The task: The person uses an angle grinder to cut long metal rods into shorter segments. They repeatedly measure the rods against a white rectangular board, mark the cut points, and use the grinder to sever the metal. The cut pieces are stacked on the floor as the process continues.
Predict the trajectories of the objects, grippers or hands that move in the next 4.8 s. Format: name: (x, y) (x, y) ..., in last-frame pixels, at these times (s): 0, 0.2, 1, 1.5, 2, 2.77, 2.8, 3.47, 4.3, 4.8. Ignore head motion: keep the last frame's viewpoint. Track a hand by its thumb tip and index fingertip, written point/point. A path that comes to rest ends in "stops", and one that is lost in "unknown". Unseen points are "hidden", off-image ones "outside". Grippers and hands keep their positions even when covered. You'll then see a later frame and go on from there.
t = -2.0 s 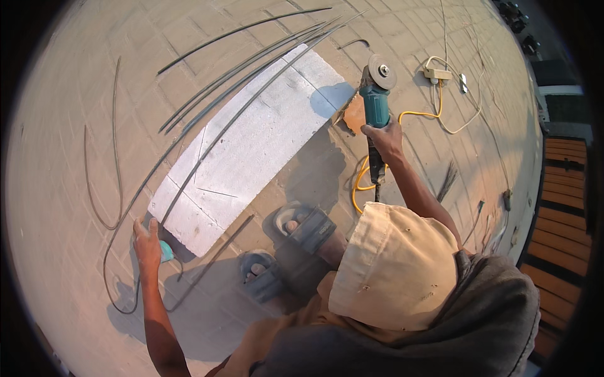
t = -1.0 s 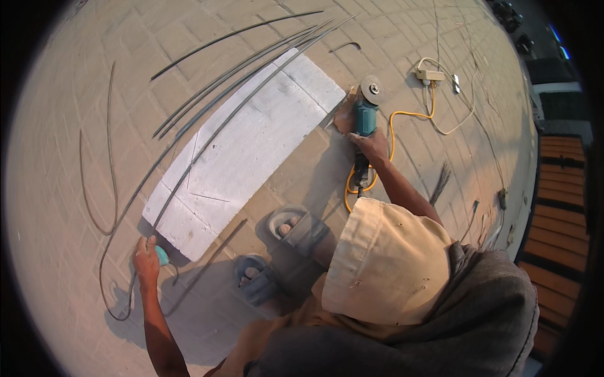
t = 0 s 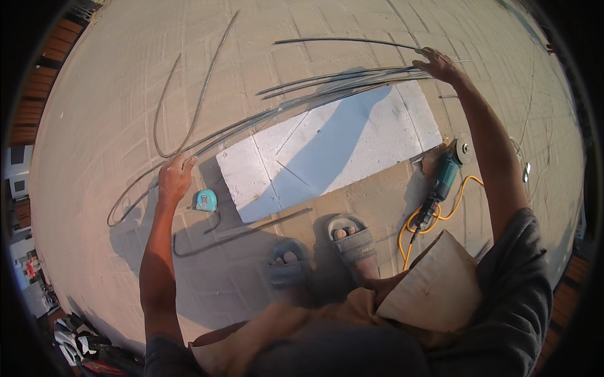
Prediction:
long U-bent metal rod: (217, 135) (205, 135) (180, 133) (181, 160) (170, 174) (156, 180) (152, 183) (116, 222) (90, 230) (83, 302)
left hand: (193, 159)/(184, 162) (179, 153)/(171, 159) (162, 147)/(154, 153) (165, 176)/(157, 175) (167, 189)/(161, 190) (147, 188)/(142, 184) (142, 189)/(138, 187) (121, 209)/(120, 212) (95, 218)/(96, 223) (26, 200)/(35, 209)
right hand: (413, 63)/(418, 54) (413, 58)/(420, 61) (423, 51)/(430, 51) (418, 46)/(427, 43) (421, 55)/(434, 54) (443, 76)/(457, 77) (440, 78)/(455, 80) (371, 231)/(394, 224) outside unknown

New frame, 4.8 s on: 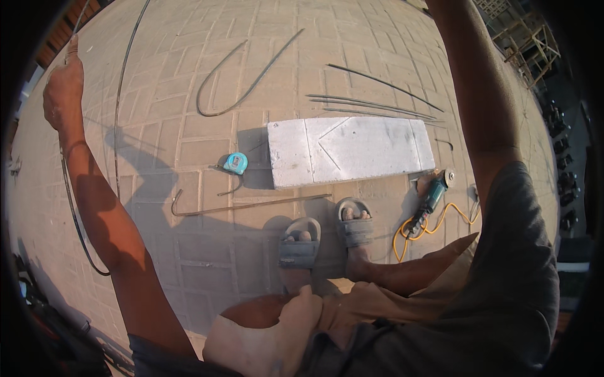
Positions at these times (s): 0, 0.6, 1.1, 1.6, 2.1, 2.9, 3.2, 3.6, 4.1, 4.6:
long U-bent metal rod: (68, 184) (50, 213) (88, 146) (174, 119) (176, 105) (278, 138) (274, 147) (271, 157) (273, 155) (279, 155)
short straight metal rod: hidden hidden (356, 13) (404, 79) (382, 95) (382, 95) (382, 95) (382, 95) (384, 106) (391, 107)
left hand: (77, 44)/(66, 73) (75, 67)/(69, 71) (150, 106)/(133, 116) (172, 124)/(154, 133) (165, 116)/(148, 127) (258, 93)/(233, 101) (275, 101)/(258, 101) (276, 116)/(266, 113) (279, 118)/(272, 118) (282, 118)/(275, 118)
right hand: outside (418, 62)/(415, 56) (394, 77)/(396, 70) (419, 87)/(425, 85) (355, 92)/(355, 76) (390, 141)/(390, 139) (397, 146)/(395, 142) (408, 142)/(407, 140) (383, 114)/(380, 113) (378, 112)/(380, 114)

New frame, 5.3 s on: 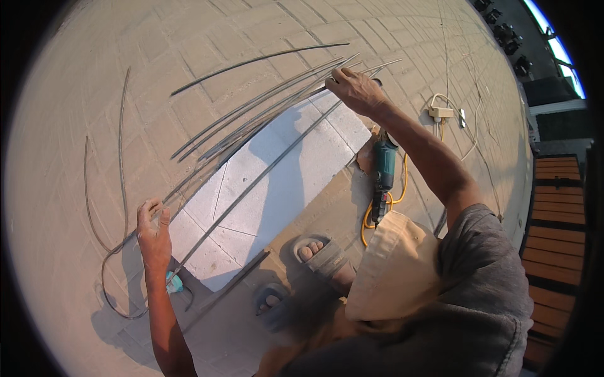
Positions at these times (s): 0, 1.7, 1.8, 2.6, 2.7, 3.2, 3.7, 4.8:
long U-bent metal rod: (198, 244) (207, 231) (207, 231) (187, 254) (187, 254) (190, 245) (190, 252) (182, 263)
short straight metal rod: (293, 107) (291, 144) (285, 151) (288, 148) (289, 147) (257, 72) (249, 96) (249, 96)
left hand: (167, 208)/(155, 199) (189, 226)/(182, 217) (192, 225)/(185, 217) (234, 207)/(227, 208) (235, 206)/(228, 208) (239, 202)/(230, 202) stops
right hand: (335, 89)/(333, 84) (329, 120)/(328, 116) (330, 120)/(328, 115) (337, 113)/(333, 109) (337, 111)/(333, 108) (298, 50)/(297, 45) (198, 112)/(196, 107) (163, 246)/(160, 241)

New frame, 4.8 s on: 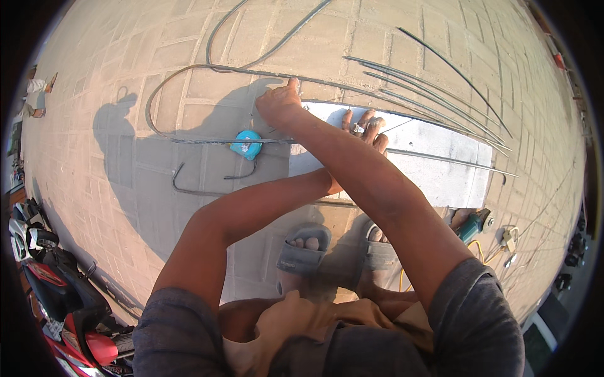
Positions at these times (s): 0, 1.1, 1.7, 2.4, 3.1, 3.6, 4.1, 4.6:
teal angle grinder: (471, 227) (471, 227) (471, 227) (471, 227) (471, 227) (465, 232) (477, 233) (466, 151)
long U-bent metal rod: (283, 141) (304, 139) (304, 140) (316, 142) (314, 139) (325, 134) (393, 152) (344, 159)
left hand: (383, 154)/(377, 142) (377, 151)/(373, 144) (374, 149)/(371, 144) (287, 129)/(280, 108) (279, 143)/(268, 134) (285, 133)/(288, 106) (370, 176)/(365, 152) (476, 124)/(454, 121)
right hand: (271, 111)/(269, 103) (390, 153)/(392, 149) (393, 162)/(393, 156) (445, 168)/(446, 161) (475, 164)/(472, 164) (461, 226)/(465, 237) (462, 225)/(462, 229) (459, 156)/(451, 127)

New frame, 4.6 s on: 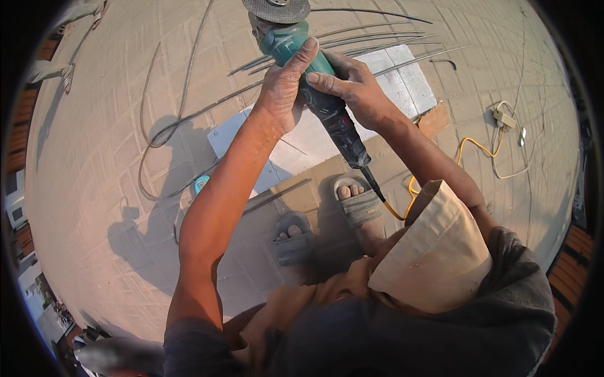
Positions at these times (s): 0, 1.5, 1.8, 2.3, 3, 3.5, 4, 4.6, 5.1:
teal angle grinder: (310, 71) (273, 109) (304, 115) (326, 127) stops
long U-bent metal rod: (189, 184) (189, 184) (189, 184) (232, 153) (236, 150) stops
left hand: (304, 43)/(317, 54) (285, 93)/(279, 98) (318, 108)/(303, 115) (210, 151)/(200, 156) (218, 164)/(210, 172) stops
right hand: (314, 79)/(309, 62) (310, 152)/(298, 121) (307, 151)/(317, 122) (330, 158)/(335, 139) (329, 155)/(333, 139) (329, 155)/(334, 140) stops

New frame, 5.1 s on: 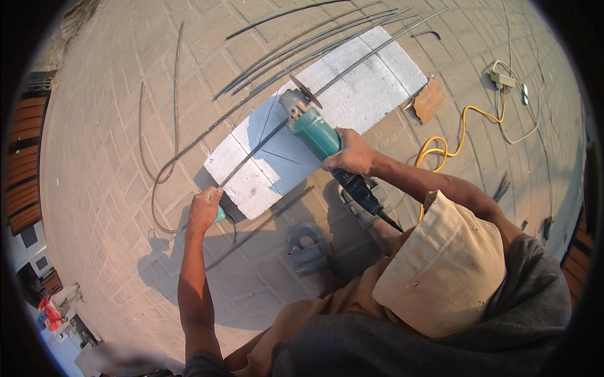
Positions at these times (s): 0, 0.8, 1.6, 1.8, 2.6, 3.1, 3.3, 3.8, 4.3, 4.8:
teal angle grinder: (317, 134) (319, 135) (316, 132) (318, 133) (299, 128) (254, 146) (247, 148) (250, 149) (255, 134) (403, 70)
long U-bent metal rod: (234, 173) (235, 172) (234, 171) (234, 171) (233, 172) (191, 225) stops
left hand: (221, 189)/(216, 195) (220, 189)/(216, 194) (220, 188)/(216, 193) (220, 188)/(216, 194) (224, 190)/(212, 189) (238, 126)/(252, 123) (230, 128)/(243, 123) (233, 133)/(251, 128) (243, 118)/(250, 106) (216, 149)/(202, 140)
right hand: (325, 165)/(328, 148) (327, 166)/(330, 150) (325, 163)/(327, 146) (326, 163)/(328, 147) (311, 161)/(314, 137) (274, 169)/(262, 143) (297, 167)/(272, 157) (290, 183)/(271, 164) (271, 173)/(272, 150) (394, 93)/(404, 87)

